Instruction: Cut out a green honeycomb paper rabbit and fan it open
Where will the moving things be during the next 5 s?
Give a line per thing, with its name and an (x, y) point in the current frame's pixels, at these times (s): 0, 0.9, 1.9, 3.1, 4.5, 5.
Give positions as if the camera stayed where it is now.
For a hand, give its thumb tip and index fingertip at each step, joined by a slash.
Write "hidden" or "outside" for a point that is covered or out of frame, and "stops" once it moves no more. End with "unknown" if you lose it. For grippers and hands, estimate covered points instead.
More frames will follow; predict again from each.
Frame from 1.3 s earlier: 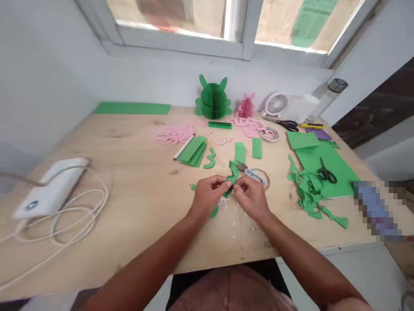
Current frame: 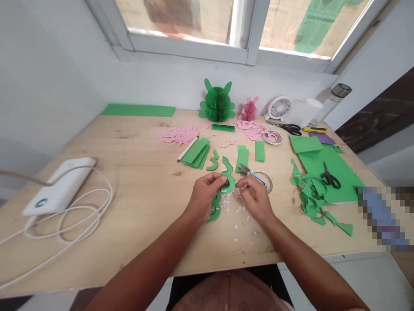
layered green wavy paper cutout: (229, 176) (229, 176) (237, 172) stops
left hand: (229, 179)/(225, 182) (229, 178)/(226, 182) (234, 185)/(234, 183) (235, 186)/(235, 187) stops
right hand: (242, 188)/(237, 191) (240, 183)/(235, 188) (241, 181)/(244, 184) (237, 189)/(238, 192) stops

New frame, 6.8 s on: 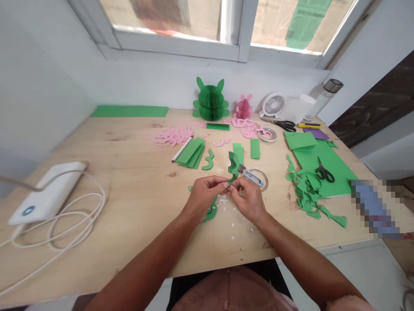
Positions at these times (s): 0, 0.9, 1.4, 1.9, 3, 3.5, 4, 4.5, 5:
layered green wavy paper cutout: (233, 169) (236, 170) (234, 171) (235, 171) (237, 171) (234, 169) (226, 162) (224, 160) (235, 168)
left hand: (232, 185)/(230, 184) (229, 186)/(231, 182) (230, 186)/(231, 183) (231, 185)/(231, 183) (231, 188)/(232, 184) (229, 184)/(228, 183) (223, 177)/(220, 176) (221, 175)/(219, 175) (229, 183)/(229, 183)
right hand: (232, 188)/(231, 191) (232, 185)/(231, 190) (231, 186)/(232, 191) (233, 186)/(231, 191) (234, 187)/(233, 192) (233, 187)/(231, 192) (239, 187)/(234, 185) (233, 189)/(231, 189) (242, 178)/(230, 177)

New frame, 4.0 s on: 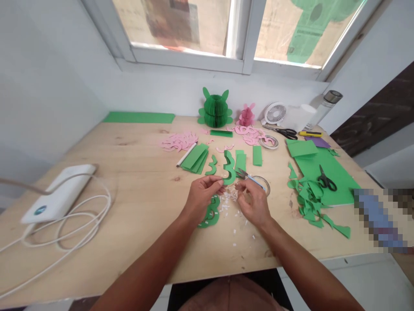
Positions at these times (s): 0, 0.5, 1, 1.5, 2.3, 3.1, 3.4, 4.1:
layered green wavy paper cutout: (230, 168) (227, 166) (238, 174) (238, 178) (231, 182) stops
left hand: (226, 182)/(224, 182) (224, 181)/(223, 181) (232, 188)/(232, 189) (226, 181)/(225, 175) (229, 185)/(230, 179) (229, 188)/(228, 182) (229, 187)/(228, 183) (225, 183)/(225, 179)
right hand: (241, 193)/(236, 191) (235, 194)/(233, 194) (245, 184)/(233, 183) (235, 194)/(232, 194) (234, 197)/(232, 196) (235, 197)/(231, 196) (233, 198)/(232, 197) (244, 187)/(235, 182)

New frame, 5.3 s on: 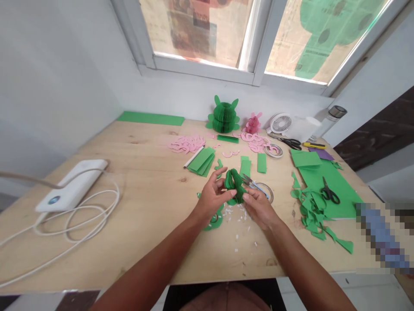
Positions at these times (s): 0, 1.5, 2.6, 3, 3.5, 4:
left hand: (238, 192)/(228, 170) (239, 197)/(242, 196) (237, 195)/(241, 195) (237, 194)/(239, 198) (238, 194)/(242, 195) (239, 194)/(240, 198)

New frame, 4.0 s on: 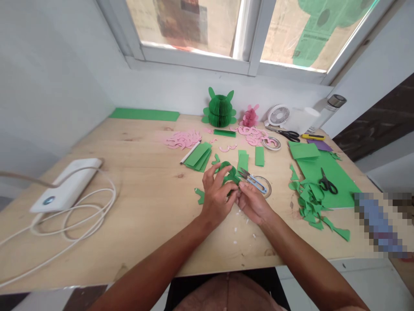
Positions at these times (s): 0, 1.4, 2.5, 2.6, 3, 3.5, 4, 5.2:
layered green wavy paper cutout: (229, 176) (222, 182) (226, 186) (227, 188) (228, 188) (228, 188) (227, 190) (227, 192)
left hand: (235, 188)/(237, 192) (228, 181)/(221, 174) (233, 184)/(230, 181) (235, 185)/(232, 182) (235, 187)/(232, 185) (236, 189)/(234, 188) (237, 188)/(231, 192) (234, 192)/(231, 196)
right hand: (239, 183)/(238, 188) (237, 191)/(233, 187) (245, 184)/(243, 185) (245, 184)/(243, 184) (248, 185)/(244, 187) (240, 187)/(240, 177) (239, 189)/(239, 177) (238, 190)/(235, 192)

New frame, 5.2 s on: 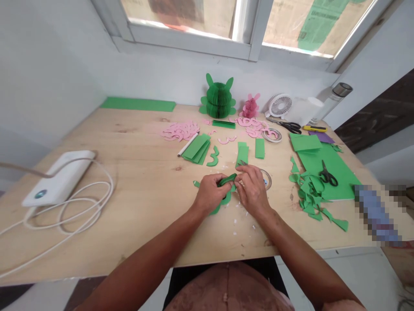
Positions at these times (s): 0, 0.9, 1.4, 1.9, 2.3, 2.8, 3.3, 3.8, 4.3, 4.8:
left hand: (234, 184)/(231, 189) (234, 181)/(231, 185) (232, 179)/(230, 182) (235, 178)/(232, 181) (238, 181)/(233, 178) (235, 180)/(239, 176) (238, 182)/(237, 180) (241, 186)/(237, 182) (242, 186)/(236, 190) (242, 184)/(235, 189)
right hand: (238, 183)/(235, 184) (239, 182)/(236, 183) (243, 179)/(241, 179) (242, 178)/(238, 181) (236, 181)/(238, 185) (240, 177)/(242, 181) (238, 180)/(237, 184) (239, 177)/(241, 181) (244, 174)/(244, 181) (241, 177)/(243, 183)

